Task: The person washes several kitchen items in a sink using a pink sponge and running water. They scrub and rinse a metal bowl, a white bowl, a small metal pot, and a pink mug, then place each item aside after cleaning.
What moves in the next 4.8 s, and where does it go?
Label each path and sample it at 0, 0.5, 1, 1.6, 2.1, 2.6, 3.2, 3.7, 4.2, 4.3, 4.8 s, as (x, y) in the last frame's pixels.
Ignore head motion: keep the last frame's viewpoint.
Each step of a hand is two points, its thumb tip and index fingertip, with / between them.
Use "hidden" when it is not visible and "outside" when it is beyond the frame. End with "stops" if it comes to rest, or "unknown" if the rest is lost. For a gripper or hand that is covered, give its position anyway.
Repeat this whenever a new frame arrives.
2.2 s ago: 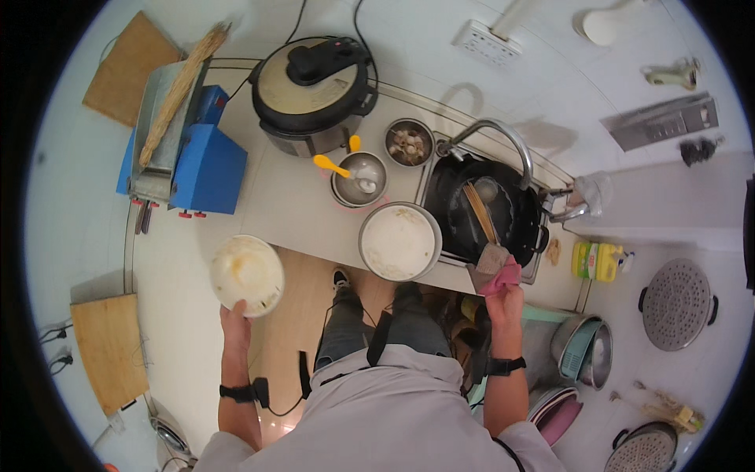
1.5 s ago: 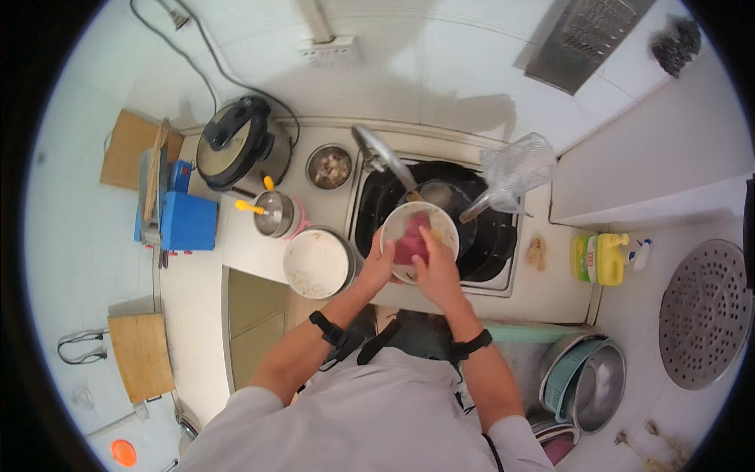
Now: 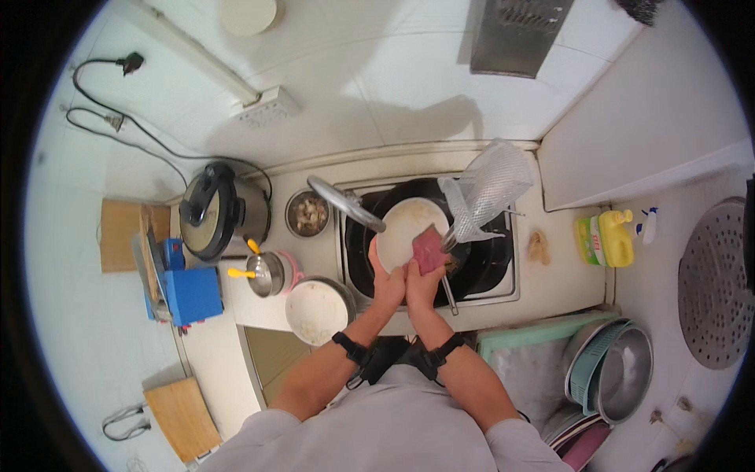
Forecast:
white ceramic bowl: (412, 235) (416, 249) (410, 246) (411, 246) (410, 245) (414, 278) (411, 270) (407, 267) (395, 249) (404, 244) (395, 250)
pink and grey sponge cloth: (429, 250) (440, 268) (434, 257) (441, 258) (434, 266) (425, 248) (403, 272) (411, 281) (450, 271) (410, 271) (424, 251)
left hand: (397, 269)/(379, 237) (398, 277)/(390, 244) (392, 273)/(389, 239) (390, 271)/(390, 236) (398, 276)/(388, 243) (393, 293)/(400, 247) (389, 289)/(388, 241) (378, 283)/(384, 241) (385, 274)/(392, 252) (395, 272)/(404, 257) (390, 278)/(399, 261)
right hand: (415, 258)/(433, 255) (425, 271)/(439, 266) (424, 265)/(438, 255) (429, 262)/(442, 251) (419, 271)/(435, 260) (423, 259)/(445, 228) (412, 293)/(407, 266) (424, 293)/(421, 287) (452, 270)/(447, 263) (422, 274)/(425, 261) (406, 259)/(427, 239)

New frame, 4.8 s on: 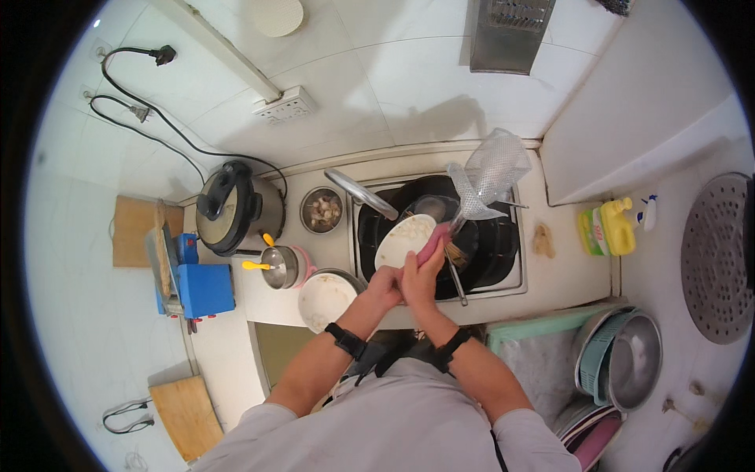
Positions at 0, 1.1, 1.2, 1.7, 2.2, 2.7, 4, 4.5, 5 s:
white ceramic bowl: (406, 244) (406, 244) (406, 253) (407, 255) (405, 256) (402, 262) (405, 262) (397, 268) (343, 294)
pink and grey sponge cloth: (434, 243) (443, 240) (437, 231) (438, 230) (440, 250) hidden (408, 259) (398, 249) (386, 276)
left hand: (401, 271)/(410, 256) (399, 274)/(400, 254) (386, 273)/(396, 256) (384, 276)/(400, 252) (395, 279)/(398, 259) (396, 281)/(404, 276) (379, 260)/(386, 255) (371, 260)/(383, 255) (317, 296)/(323, 294)
right hand: (417, 250)/(437, 232) (425, 264)/(441, 238) (434, 256)/(435, 226) (437, 258)/(433, 225) (431, 250)/(436, 235) (425, 244)/(405, 239) (401, 282)/(405, 253) (401, 266)/(398, 259) (396, 274)/(387, 268)

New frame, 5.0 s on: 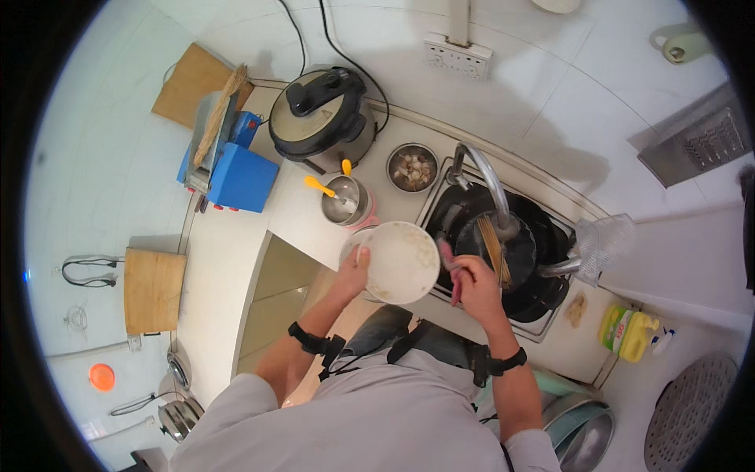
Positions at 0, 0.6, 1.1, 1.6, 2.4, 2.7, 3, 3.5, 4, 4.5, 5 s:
white ceramic bowl: (399, 262) (375, 262) stops
pink and grey sponge cloth: (452, 269) (483, 279) (490, 288) (486, 297) (506, 289) (513, 311) (507, 310) (592, 334) (606, 328) (609, 322) (613, 324)
yellow-handled spoon: (328, 191) (328, 191) (328, 191) (331, 205) (414, 262) (462, 285) (460, 274) (485, 271) stops
left hand: (365, 248)/(368, 247) (351, 252)/(342, 248) (317, 197)/(321, 175) (332, 214)/(329, 209) (430, 251)/(422, 251) (469, 273)/(458, 270) (458, 268)/(451, 264) (583, 316)/(596, 315) (629, 310)/(647, 319) (630, 308)/(643, 317) (629, 308)/(642, 316)
right hand: (462, 272)/(456, 262) (490, 272)/(488, 263) (498, 285)/(496, 279) (497, 290)/(495, 286) (517, 291)/(519, 282) (534, 299)/(526, 282) (537, 305)/(522, 288) (609, 345)/(609, 325) (620, 332)/(622, 316) (624, 330)/(627, 313) (626, 330)/(630, 315)

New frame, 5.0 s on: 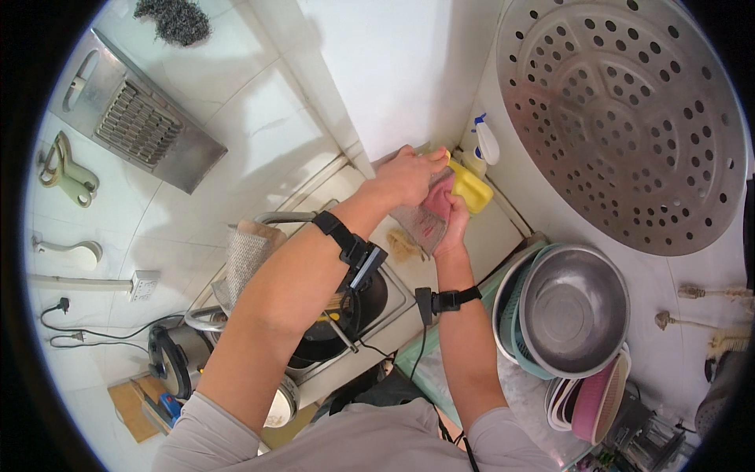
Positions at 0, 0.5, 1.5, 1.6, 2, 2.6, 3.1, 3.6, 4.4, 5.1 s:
pink and grey sponge cloth: (428, 210) (427, 231) (319, 345) (323, 341) (330, 338) (294, 326) (305, 329) (293, 313) (316, 329) (290, 316)
small steel bowl: (222, 388) (222, 388) (235, 380) (234, 380) (280, 338) (306, 318) (308, 325) (300, 324) (294, 328) (316, 328)
left hand: (412, 186)/(443, 161) (317, 302)/(332, 281) (239, 394)/(230, 391) (237, 396)/(228, 391) (271, 353)/(260, 334) (280, 322)/(286, 311) (282, 326)/(292, 315) (286, 331)/(279, 319) (296, 349)/(272, 327) (304, 346)/(300, 315)
right hand: (447, 192)/(433, 178) (451, 216)/(426, 205) (310, 312)/(299, 320) (312, 310)/(302, 316) (320, 309)/(308, 312) (298, 343)/(300, 339) (309, 331)/(311, 329) (300, 323)/(296, 317) (308, 325)/(314, 311) (289, 321)/(291, 313)

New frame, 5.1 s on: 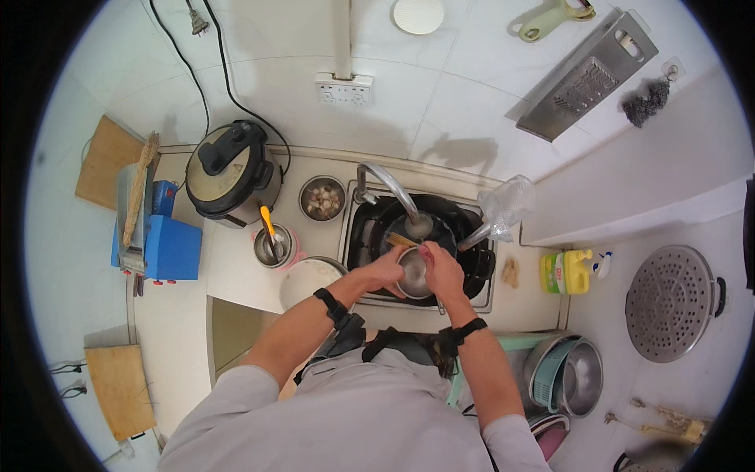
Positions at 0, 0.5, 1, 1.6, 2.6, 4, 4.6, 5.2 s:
pink and grey sponge cloth: (427, 250) (423, 250) (407, 256) (407, 249) (423, 245) (424, 258) (421, 274) (431, 267)
small steel bowl: (414, 273) (414, 273) (413, 281) (391, 264) (409, 270) (405, 268) (412, 261) (316, 292)
left hand: (402, 279)/(412, 253) (401, 277)/(409, 253) (397, 273)/(405, 260) (388, 253)/(383, 252) (403, 261)/(402, 254) (393, 276)/(386, 260) (399, 275)/(391, 255) (295, 288)/(294, 278)
right hand: (426, 253)/(427, 249) (426, 257)/(425, 251) (419, 262)/(417, 257) (416, 266)/(411, 251) (431, 243)/(414, 242) (415, 261)/(422, 253) (414, 263)/(425, 258) (433, 256)/(430, 258)

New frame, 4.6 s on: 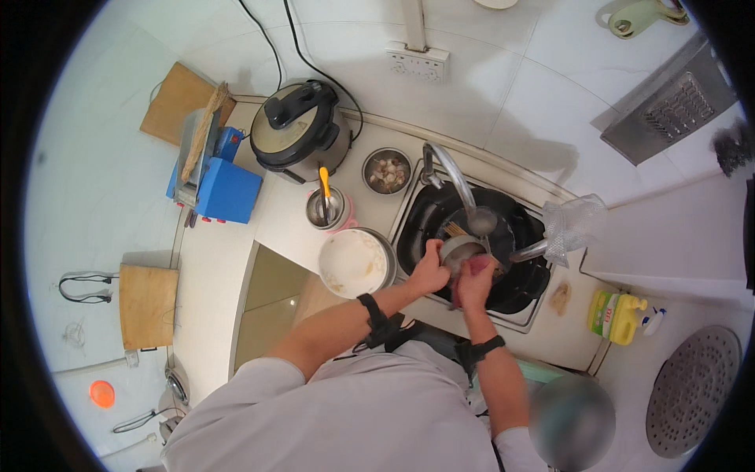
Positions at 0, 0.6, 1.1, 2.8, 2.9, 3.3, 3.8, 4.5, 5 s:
pink and grey sponge cloth: (470, 273) (481, 268) (479, 288) (463, 265) (460, 276) (468, 273) (464, 256) (482, 281) (478, 285)
small steel bowl: (461, 257) (356, 263) stops
dark metal spoon: (324, 210) (324, 210) hidden (457, 264) (459, 268) (464, 271) (445, 269) (467, 260) (481, 255)
left hand: (446, 268)/(443, 245) (339, 254)/(340, 243) (336, 216)/(334, 212) (457, 274)/(450, 281) (456, 276)/(447, 283) (454, 278)/(446, 287) (450, 280)/(441, 294) (435, 280)/(424, 276) (317, 198)/(331, 182)
right hand: (465, 260)/(479, 257) (486, 258)/(483, 259) (493, 270)/(489, 269) (487, 247)/(482, 244) (486, 246)/(479, 246) (485, 247)/(477, 251) (474, 248)/(464, 249) (502, 259)/(506, 252) (498, 267)/(493, 264)

